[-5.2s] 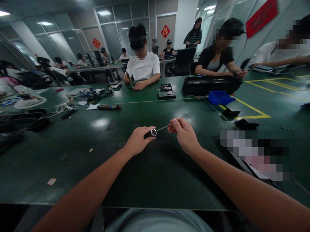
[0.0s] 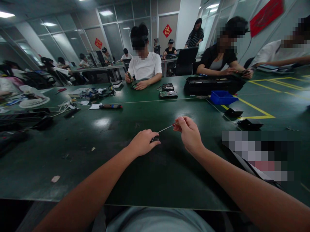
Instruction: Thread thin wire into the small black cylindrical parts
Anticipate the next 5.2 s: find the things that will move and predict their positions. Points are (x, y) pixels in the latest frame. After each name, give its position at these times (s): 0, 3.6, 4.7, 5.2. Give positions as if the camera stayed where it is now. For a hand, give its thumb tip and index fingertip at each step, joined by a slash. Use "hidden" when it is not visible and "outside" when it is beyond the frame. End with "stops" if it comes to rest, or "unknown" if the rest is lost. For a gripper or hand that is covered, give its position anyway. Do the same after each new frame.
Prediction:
black cylindrical part with silver rim: (154, 139) (60, 128) (151, 133) (151, 132)
left hand: (159, 142)/(159, 136) (61, 125)/(60, 120) (151, 138)/(155, 128) (154, 135)/(156, 127)
right hand: (179, 117)/(175, 121) (172, 121)/(170, 126) (171, 121)/(169, 127) (175, 120)/(171, 122)

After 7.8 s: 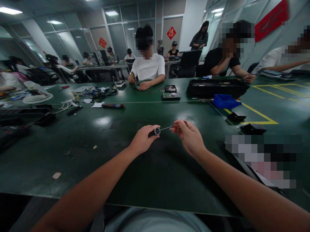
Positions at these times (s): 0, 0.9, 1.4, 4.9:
right hand: (179, 120)/(175, 123) (177, 123)/(175, 126) (175, 126)/(172, 128) (172, 127)/(170, 130)

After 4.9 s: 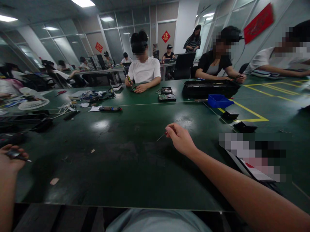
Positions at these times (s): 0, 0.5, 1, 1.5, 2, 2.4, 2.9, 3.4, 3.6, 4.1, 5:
black cylindrical part with silver rim: hidden hidden (67, 129) (122, 122) (151, 135) stops
right hand: (167, 127)/(165, 131) (167, 127)/(165, 131) (167, 128)/(165, 131) (167, 127)/(165, 130) (166, 128)/(165, 131) (165, 129)/(166, 134) (168, 126)/(166, 126) (165, 127)/(170, 136) (165, 129)/(167, 132) (168, 127)/(164, 130) (173, 121)/(171, 124)

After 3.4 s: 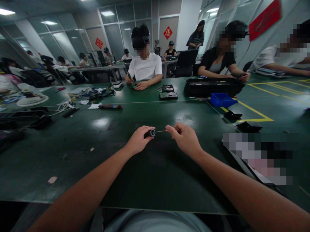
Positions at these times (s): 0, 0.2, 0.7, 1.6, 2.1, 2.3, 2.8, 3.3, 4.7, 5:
right hand: (166, 126)/(172, 135) (166, 128)/(168, 131) (170, 126)/(165, 129) (175, 120)/(173, 123) (170, 123)/(176, 134) (168, 125)/(174, 135) (168, 131)/(165, 131) (169, 128)/(165, 123) (172, 122)/(169, 125) (174, 120)/(173, 126)

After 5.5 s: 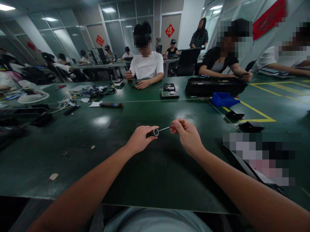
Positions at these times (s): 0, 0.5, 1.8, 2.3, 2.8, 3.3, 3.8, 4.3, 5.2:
right hand: (174, 120)/(171, 124) (170, 126)/(169, 127) (172, 125)/(171, 125) (176, 117)/(175, 124) (173, 120)/(172, 125) (171, 126)/(169, 126) (170, 127)/(167, 126) (176, 119)/(173, 123) (173, 121)/(172, 125)

